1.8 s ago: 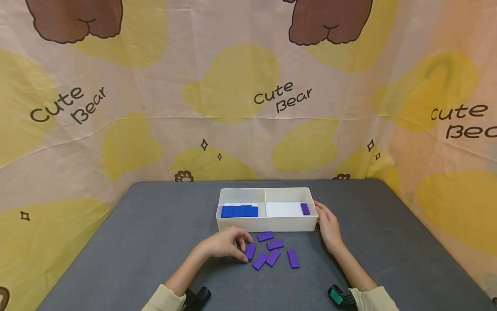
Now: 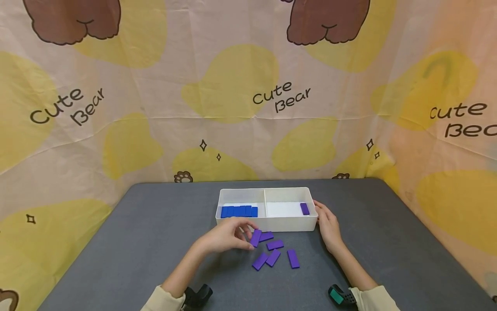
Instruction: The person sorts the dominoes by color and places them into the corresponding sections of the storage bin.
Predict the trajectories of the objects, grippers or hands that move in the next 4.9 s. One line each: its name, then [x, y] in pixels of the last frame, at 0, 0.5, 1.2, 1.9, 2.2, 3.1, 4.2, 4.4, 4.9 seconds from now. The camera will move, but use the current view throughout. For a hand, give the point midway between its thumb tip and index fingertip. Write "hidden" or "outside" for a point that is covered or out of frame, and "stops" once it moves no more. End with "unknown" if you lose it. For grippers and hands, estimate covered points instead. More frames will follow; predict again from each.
purple domino: [256, 238] [259, 231] [269, 220] [283, 210] [288, 207] [295, 201] [298, 204] [299, 205] [299, 208]
left hand: [253, 241] [256, 234] [266, 223] [280, 213] [286, 210] [292, 203] [296, 206] [296, 208] [296, 210]

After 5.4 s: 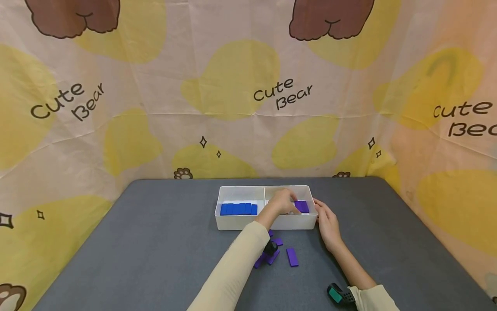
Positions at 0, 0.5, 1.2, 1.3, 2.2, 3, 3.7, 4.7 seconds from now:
left hand: [295, 209] [296, 209] [297, 208] [297, 208] [294, 193] [280, 211] [261, 240] [257, 260]

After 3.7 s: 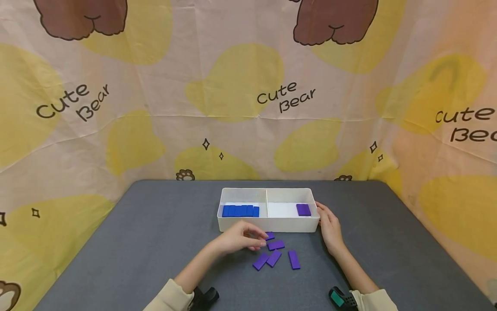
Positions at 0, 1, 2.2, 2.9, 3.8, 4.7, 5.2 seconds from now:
purple domino: [261, 262] [261, 261] [262, 258] [264, 251] [266, 244] [273, 231] [278, 220]
left hand: [264, 243] [259, 262] [259, 260] [262, 252] [263, 246] [270, 232] [275, 223]

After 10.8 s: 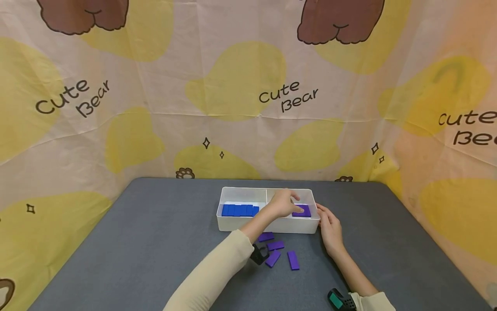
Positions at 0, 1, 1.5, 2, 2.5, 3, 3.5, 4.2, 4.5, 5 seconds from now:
purple domino: [266, 237] [266, 237] [266, 237] [266, 237] [268, 236] [268, 240] [267, 247] stops
left hand: [299, 206] [286, 208] [282, 216] [273, 228] [269, 238] [267, 242] [267, 249] [263, 254] stops

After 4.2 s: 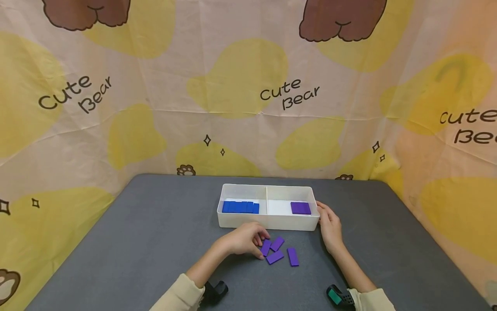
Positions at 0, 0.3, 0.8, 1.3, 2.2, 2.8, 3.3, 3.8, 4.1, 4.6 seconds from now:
purple domino: [266, 248] [266, 247] [266, 247] [267, 243] [270, 235] [274, 227] [276, 218] [282, 208] [285, 202] [288, 199]
left hand: [263, 250] [263, 250] [263, 249] [264, 245] [269, 237] [272, 229] [275, 221] [281, 210] [283, 204] [286, 201]

